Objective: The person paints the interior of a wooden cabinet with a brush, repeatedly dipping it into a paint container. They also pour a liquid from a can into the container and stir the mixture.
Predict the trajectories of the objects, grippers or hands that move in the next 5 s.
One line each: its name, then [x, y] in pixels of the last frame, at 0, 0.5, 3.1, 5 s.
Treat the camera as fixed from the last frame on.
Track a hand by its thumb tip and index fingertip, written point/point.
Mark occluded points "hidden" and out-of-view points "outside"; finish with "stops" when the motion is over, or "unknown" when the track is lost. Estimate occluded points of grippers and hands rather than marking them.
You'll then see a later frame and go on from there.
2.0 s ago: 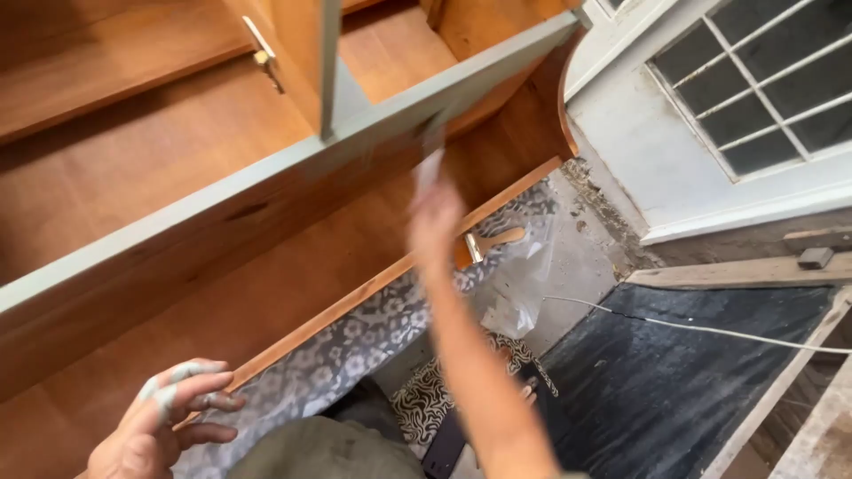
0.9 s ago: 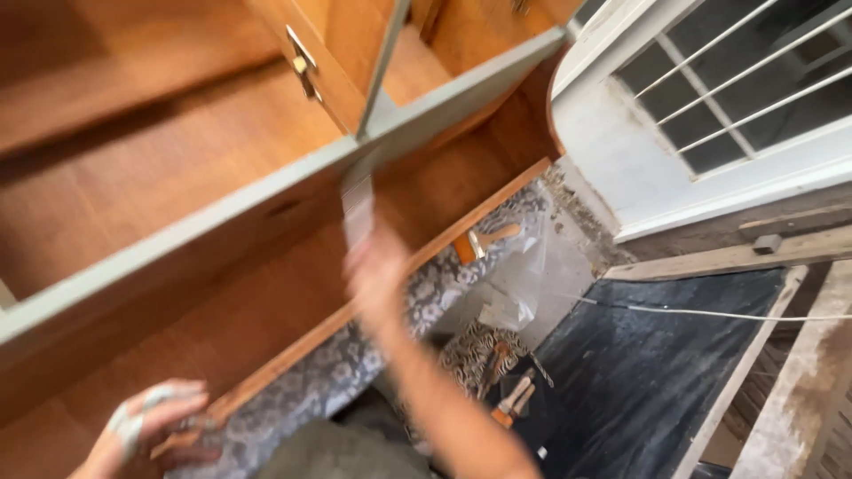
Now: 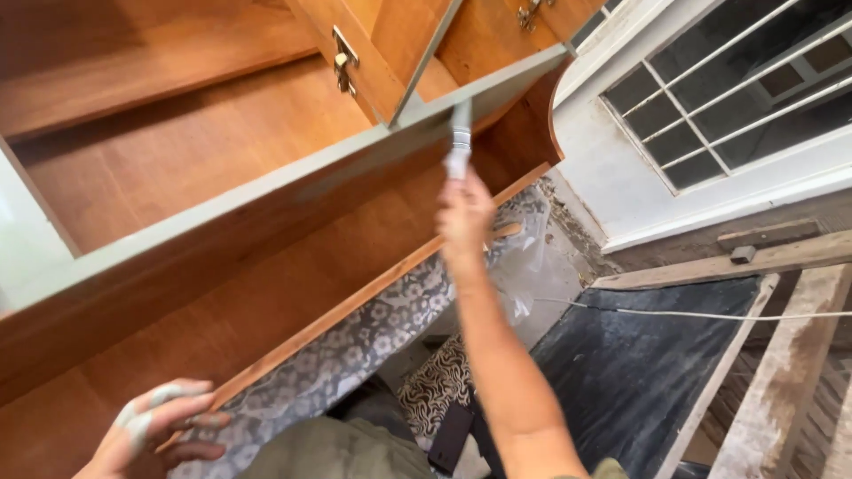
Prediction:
white-handled paintbrush: [459, 156] [252, 278] [334, 238] [412, 217]
left hand: outside/[209, 405] outside/[199, 421] [237, 418]/[245, 391] unknown
right hand: [452, 179]/[453, 161] [295, 290]/[250, 289] [342, 275]/[343, 289] [444, 232]/[450, 195]

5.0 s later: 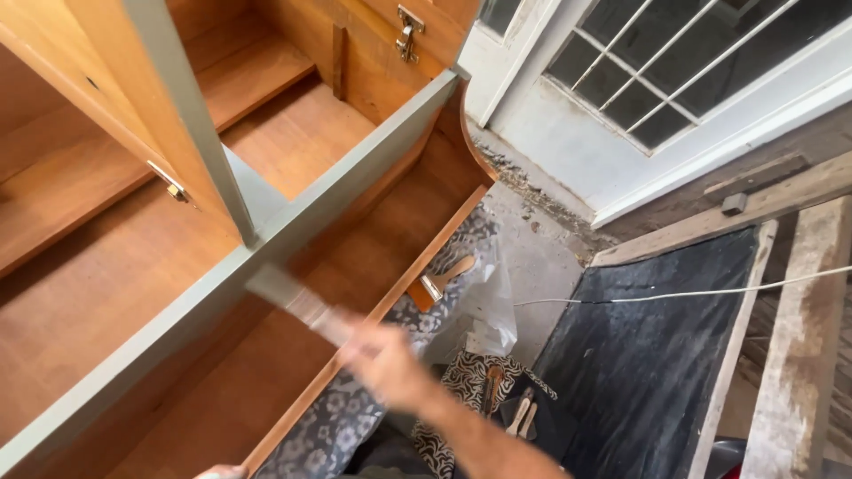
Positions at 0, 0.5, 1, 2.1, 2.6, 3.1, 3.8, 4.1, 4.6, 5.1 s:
white-handled paintbrush: [319, 317] [344, 292] [329, 316] [359, 297] [216, 448] outside outside [242, 400] outside outside
right hand: [363, 320]/[357, 280] [388, 312]/[376, 288] [383, 313]/[361, 323] [369, 319]/[370, 317] [232, 478]/[230, 478] outside outside [238, 442]/[235, 413] outside outside

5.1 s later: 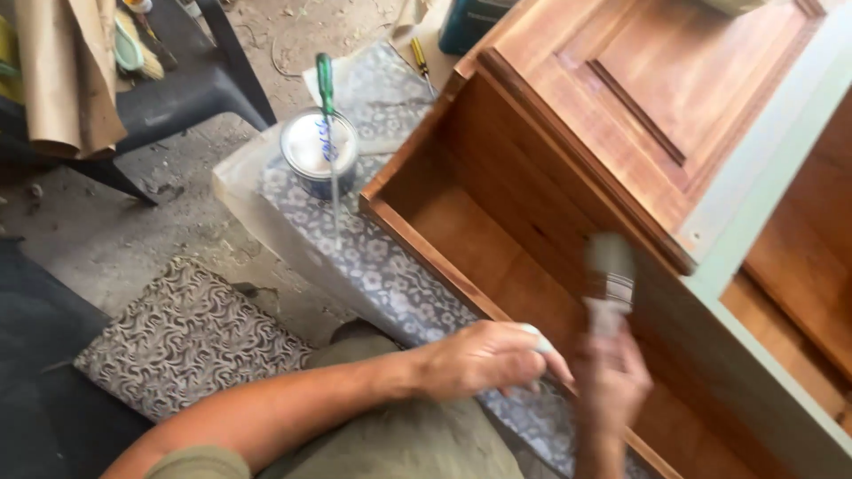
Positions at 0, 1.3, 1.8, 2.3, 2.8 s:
white-handled paintbrush: [608, 303] outside outside outside outside
clear plastic tub of green paint: [726, 5] [726, 5] outside outside outside
left hand: [540, 365]/[564, 383] [666, 14]/outside [667, 9]/outside outside outside
right hand: [599, 346]/[610, 329] outside outside outside outside

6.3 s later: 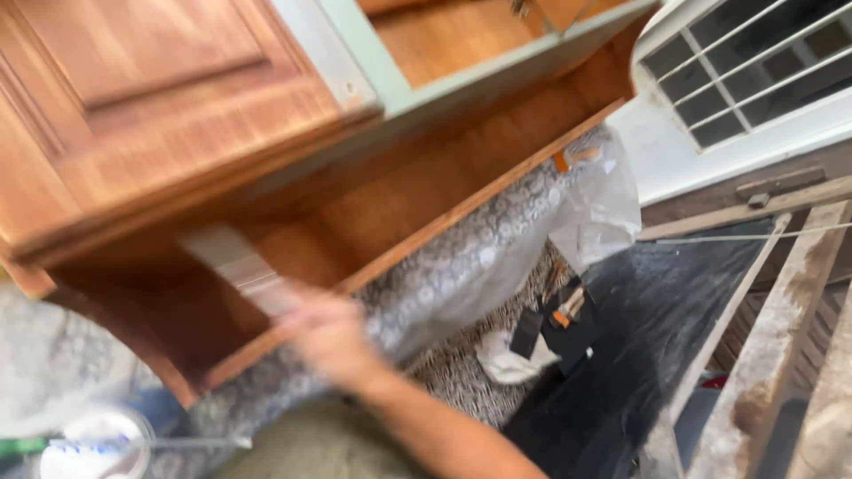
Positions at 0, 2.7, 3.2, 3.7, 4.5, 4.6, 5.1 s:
white-handled paintbrush: [264, 286] [212, 296] [218, 303] [187, 288] [198, 284] [231, 272] [203, 296]
right hand: [281, 326]/[276, 317] [227, 287]/[235, 304] [243, 286]/[242, 303] [216, 278]/[191, 293] [241, 283]/[203, 274] [270, 283]/[241, 264] [244, 305]/[217, 286]

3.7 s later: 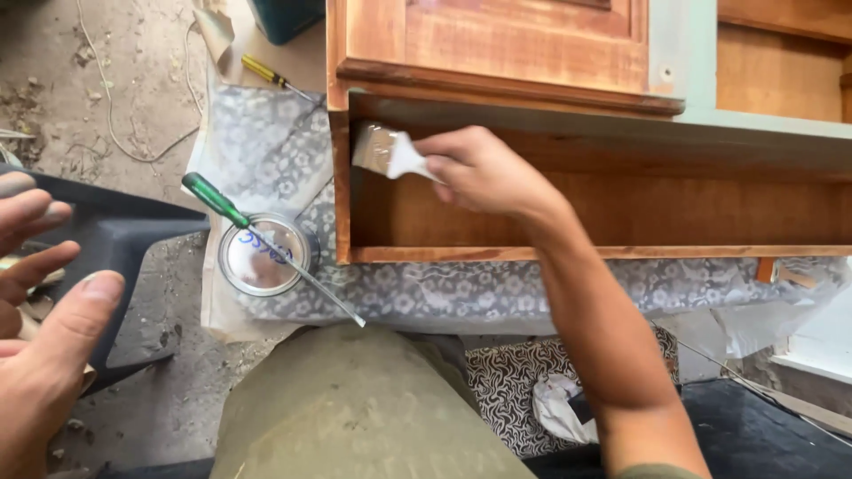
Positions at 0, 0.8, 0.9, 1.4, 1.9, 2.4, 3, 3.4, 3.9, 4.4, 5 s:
white-handled paintbrush: [405, 157] [432, 159] [449, 165] [416, 171] [419, 156] [509, 164] [454, 199] [387, 169] [391, 182] [431, 176] [395, 187]
left hand: [110, 272]/[37, 189] [117, 261]/[37, 179] [106, 267]/[23, 185] [121, 278]/[35, 195] [138, 277]/[63, 198] [150, 270]/[93, 187] [127, 259]/[67, 186] [132, 263]/[82, 184] [159, 246]/[117, 175] [171, 236]/[124, 160] [178, 239]/[131, 166]
right hand: [433, 163]/[402, 163] [466, 180]/[439, 153] [473, 195]/[459, 163] [441, 200]/[430, 170] [440, 191]/[431, 155] [503, 200]/[500, 170] [471, 224]/[460, 203] [395, 167]/[389, 184] [415, 198]/[386, 178] [449, 212]/[445, 179] [410, 220]/[405, 191]

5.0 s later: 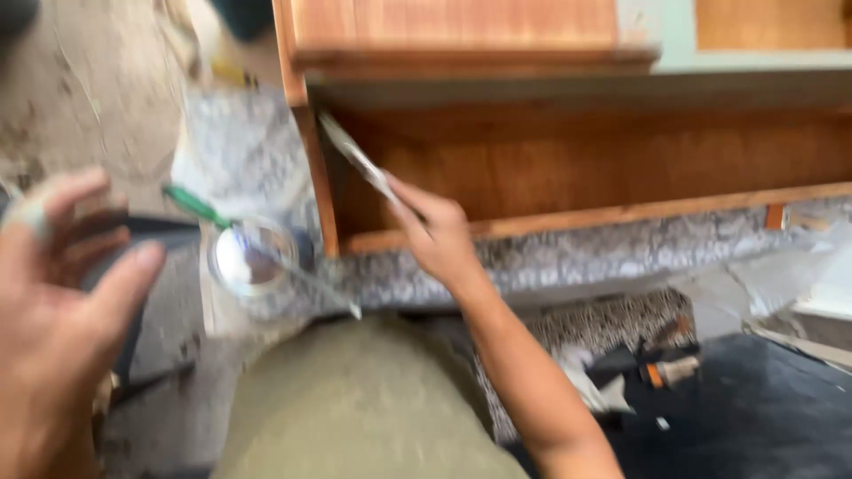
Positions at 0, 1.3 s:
white-handled paintbrush: [373, 173] [612, 163]
left hand: [155, 248]/[95, 180] [135, 256]/[80, 185]
right hand: [392, 204]/[384, 176] [611, 199]/[621, 175]

